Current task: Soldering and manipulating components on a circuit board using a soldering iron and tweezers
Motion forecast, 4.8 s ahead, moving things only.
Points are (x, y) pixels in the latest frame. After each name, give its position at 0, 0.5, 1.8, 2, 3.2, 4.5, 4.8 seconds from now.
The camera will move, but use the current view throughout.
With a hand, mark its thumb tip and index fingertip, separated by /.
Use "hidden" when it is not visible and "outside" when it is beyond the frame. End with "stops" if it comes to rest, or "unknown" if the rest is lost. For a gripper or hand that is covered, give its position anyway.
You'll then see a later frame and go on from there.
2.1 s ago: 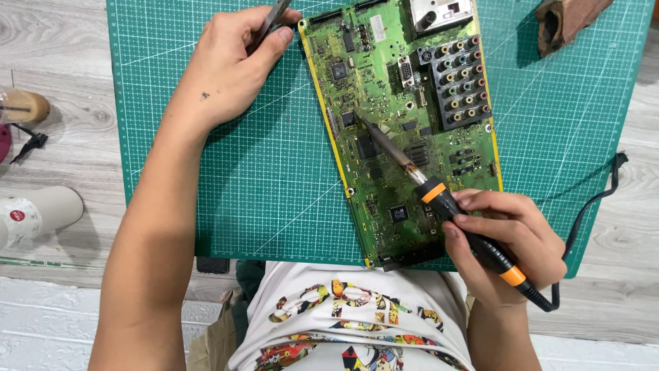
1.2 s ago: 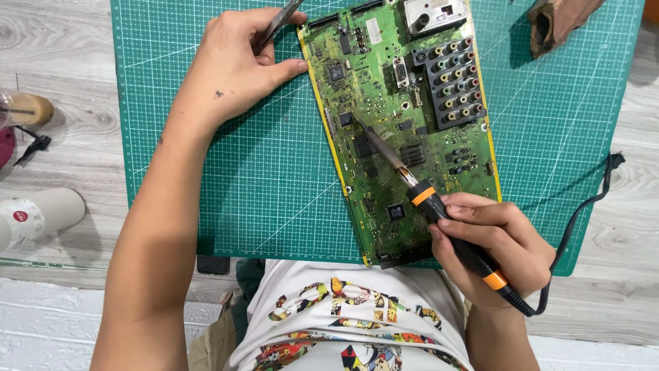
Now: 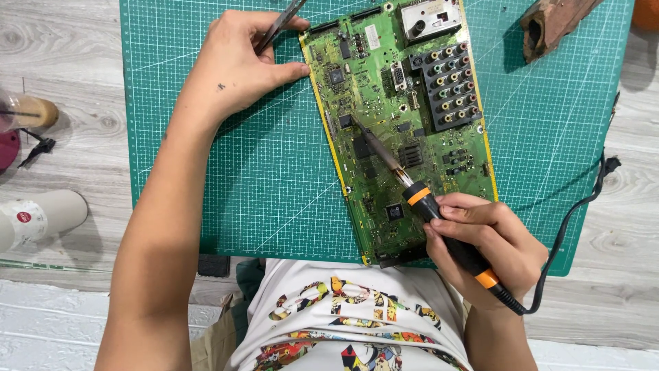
left hand: (305, 69)/(308, 33) (307, 68)/(308, 33) (308, 68)/(306, 33) (308, 68)/(306, 35) (307, 71)/(296, 49) (308, 69)/(305, 38) (308, 71)/(306, 38)

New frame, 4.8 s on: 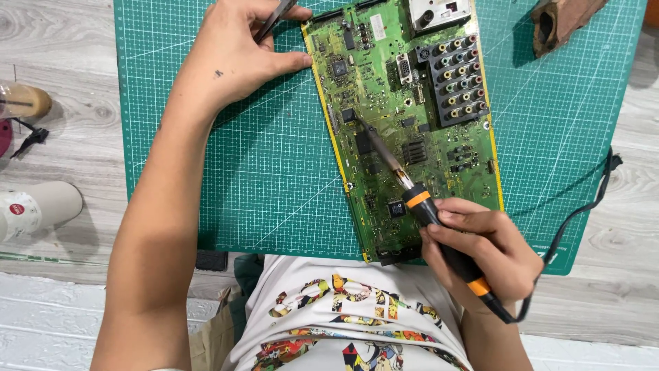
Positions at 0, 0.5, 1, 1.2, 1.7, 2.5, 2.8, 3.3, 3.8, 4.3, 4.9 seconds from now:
green circuit board with yellow edges: (402, 127) (402, 127) (402, 127) (402, 127) (402, 127) (402, 127) (396, 127) (372, 127) (332, 99) (326, 93) (340, 168)
black and orange soldering iron: (429, 216) (425, 220) (423, 217) (426, 221) (529, 193) outside (629, 1) (616, 2) (593, 11) (582, 13) (597, 83)
metal tweezers: (277, 14) (279, 9) (281, 7) (282, 5) (275, 2) (397, 258) (447, 287) (392, 262) (235, 175) (203, 163) (202, 154)
left hand: (309, 62)/(308, 27) (309, 58)/(310, 23) (308, 59)/(310, 24) (307, 59)/(308, 24) (292, 39)/(286, 25) (399, 260)/(373, 242) (439, 289)/(415, 264) (382, 266)/(365, 247) (256, 214)/(235, 188) (236, 203)/(203, 187) (208, 196)/(209, 174)
right hand: (425, 229)/(436, 231) (422, 233)/(430, 235) (421, 231)/(428, 232) (423, 235)/(431, 234) (558, 219)/(565, 215) outside outside/(645, 3) outside/(642, 7) outside/(620, 12) outside/(617, 12) outside/(651, 62)

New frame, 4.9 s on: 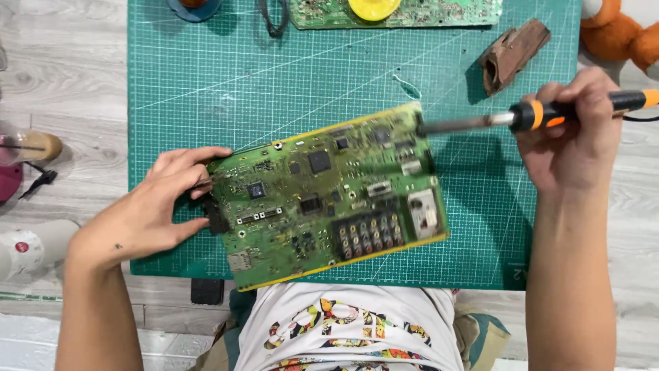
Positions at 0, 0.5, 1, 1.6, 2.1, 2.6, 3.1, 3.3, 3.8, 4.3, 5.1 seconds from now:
green circuit board with yellow edges: (327, 194) (338, 205) stops
black and orange soldering iron: (535, 114) (501, 159) (486, 160) (485, 160) (489, 160) (486, 160) (485, 161) (487, 160) (486, 161) (493, 161) (493, 161)
metal tweezers: (203, 183) (245, 103) (340, 124) (336, 138) (333, 143) (331, 145) stops
left hand: (207, 222)/(209, 201) (258, 146)/(239, 125) (333, 129)/(308, 134) (329, 141)/(302, 143) (312, 143)/(288, 146) (306, 145)/(284, 151) (309, 146)/(289, 153) stops
right hand: (591, 84)/(574, 97) (540, 135)/(533, 148) (521, 135)/(514, 151) (518, 135)/(512, 152) (520, 135)/(514, 152) (518, 137)/(512, 153) (517, 138)/(513, 154) (519, 137)/(513, 153) (517, 139)/(511, 154) (525, 139)/(519, 152) (525, 139)/(520, 153)

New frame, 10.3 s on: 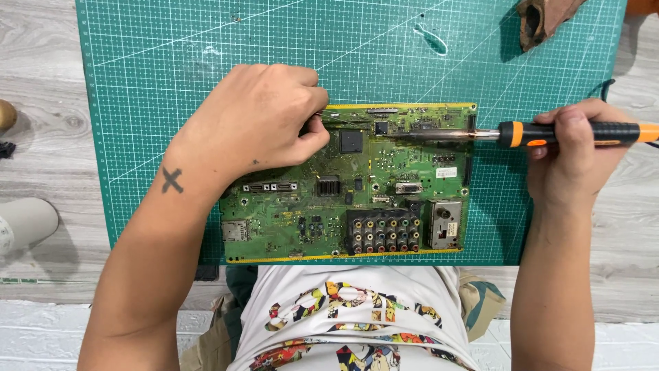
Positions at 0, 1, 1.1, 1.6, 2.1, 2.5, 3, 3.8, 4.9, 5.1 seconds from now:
metal tweezers: (336, 117) (334, 118) (334, 118) (336, 121) (335, 120) (335, 121) (343, 126) (350, 140) (337, 137) (334, 134)
left hand: (307, 114)/(287, 125) (304, 114)/(285, 125) (304, 114)/(285, 125) (310, 119)/(290, 127) (310, 115)/(286, 126) (310, 118)/(289, 127) (325, 119)/(297, 129) (326, 142)/(310, 158) (312, 134)/(295, 157) (306, 129)/(288, 153)
right hand: (569, 109)/(556, 124) (577, 106)/(563, 122) (582, 106)/(572, 121) (579, 105)/(569, 119) (569, 106)/(556, 121) (569, 106)/(558, 119) (577, 106)/(564, 119) (574, 107)/(566, 127) (578, 109)/(568, 124) (566, 108)/(556, 122)

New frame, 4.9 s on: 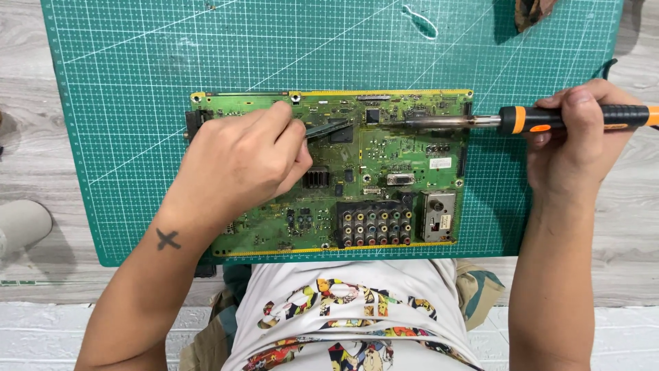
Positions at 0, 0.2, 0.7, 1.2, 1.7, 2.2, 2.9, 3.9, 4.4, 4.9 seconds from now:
black and orange soldering iron: (527, 120) (517, 120) (517, 119) (522, 118) (517, 119) (520, 119) (526, 119) (526, 117) (525, 128) (523, 135)
metal tweezers: (320, 130) (317, 127) (311, 124) (310, 124) (309, 124) (308, 122) (308, 124) (307, 123) (306, 123) (301, 115)
left hand: (294, 127)/(277, 153) (287, 122)/(269, 149) (283, 118)/(264, 142) (282, 118)/(264, 142) (281, 119)/(261, 141) (280, 119)/(263, 141) (281, 121)/(264, 141) (280, 120)/(263, 141) (280, 119)/(262, 140) (277, 111)/(265, 125)
right hand: (577, 92)/(566, 108) (564, 91)/(554, 107) (563, 91)/(552, 105) (567, 90)/(555, 108) (565, 92)/(554, 105) (568, 94)/(558, 107) (574, 92)/(560, 110) (575, 89)/(559, 108) (562, 111)/(546, 111) (556, 134)/(558, 118)

